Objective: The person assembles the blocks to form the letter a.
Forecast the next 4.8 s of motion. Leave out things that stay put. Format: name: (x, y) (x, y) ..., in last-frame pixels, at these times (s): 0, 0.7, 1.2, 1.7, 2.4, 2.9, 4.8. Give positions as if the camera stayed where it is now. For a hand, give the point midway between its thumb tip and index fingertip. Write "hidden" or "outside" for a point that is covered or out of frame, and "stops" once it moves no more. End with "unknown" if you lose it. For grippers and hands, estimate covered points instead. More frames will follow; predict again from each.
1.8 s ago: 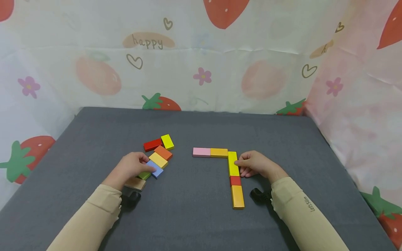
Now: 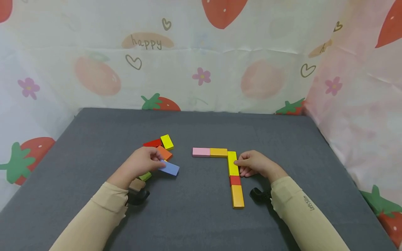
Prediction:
blue block: (169, 168) (200, 168) (214, 171) (218, 173) stops
left hand: (164, 161) (194, 161) (208, 165) (211, 170) (213, 172) (214, 171) (141, 165)

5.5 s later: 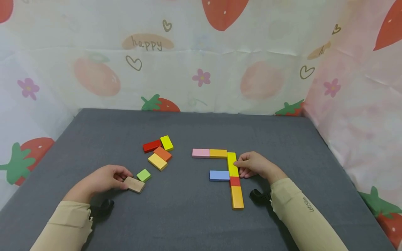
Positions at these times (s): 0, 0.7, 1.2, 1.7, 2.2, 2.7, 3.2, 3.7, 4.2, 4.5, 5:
plain wooden block: (134, 185) (132, 186) (133, 185) (145, 170) (168, 167) (184, 168) (194, 171) (197, 172) (200, 173) stops
left hand: (134, 179) (131, 183) (133, 177) (144, 165) (164, 161) (179, 163) (188, 165) (191, 166) (195, 170) stops

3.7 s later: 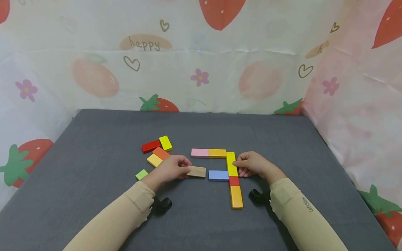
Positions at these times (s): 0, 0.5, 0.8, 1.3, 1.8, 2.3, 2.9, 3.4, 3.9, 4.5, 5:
left hand: (190, 166) (194, 170) (194, 170) (194, 172) (196, 171) (195, 172) (194, 171) (182, 163) (167, 157) (155, 154) (158, 159)

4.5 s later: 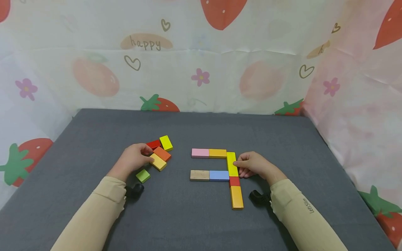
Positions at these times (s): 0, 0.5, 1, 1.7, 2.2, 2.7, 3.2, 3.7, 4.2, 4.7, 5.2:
pale orange-yellow block: (158, 162) (157, 163) (159, 163) (174, 172) (183, 182) stops
left hand: (155, 154) (158, 159) (160, 160) (173, 162) (182, 170) (185, 172) (185, 172) (185, 173) (183, 170) (168, 157) (161, 148)

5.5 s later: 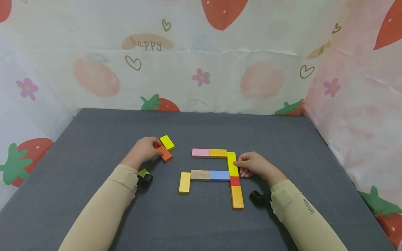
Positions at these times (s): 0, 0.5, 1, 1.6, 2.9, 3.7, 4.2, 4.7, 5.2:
red-orange block: (165, 154) (165, 157) (167, 157) (172, 167) (185, 204) stops
left hand: (163, 148) (166, 153) (166, 151) (170, 159) (178, 193) (178, 195) (183, 194) (178, 180) (158, 149)

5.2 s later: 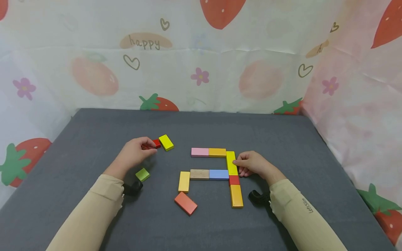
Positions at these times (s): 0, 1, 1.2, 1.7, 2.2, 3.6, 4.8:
long red block: (153, 144) (153, 145) (153, 147) (154, 149) (168, 155) (211, 199) (209, 214)
left hand: (157, 149) (154, 145) (154, 146) (156, 148) (168, 153) (210, 192) (209, 202)

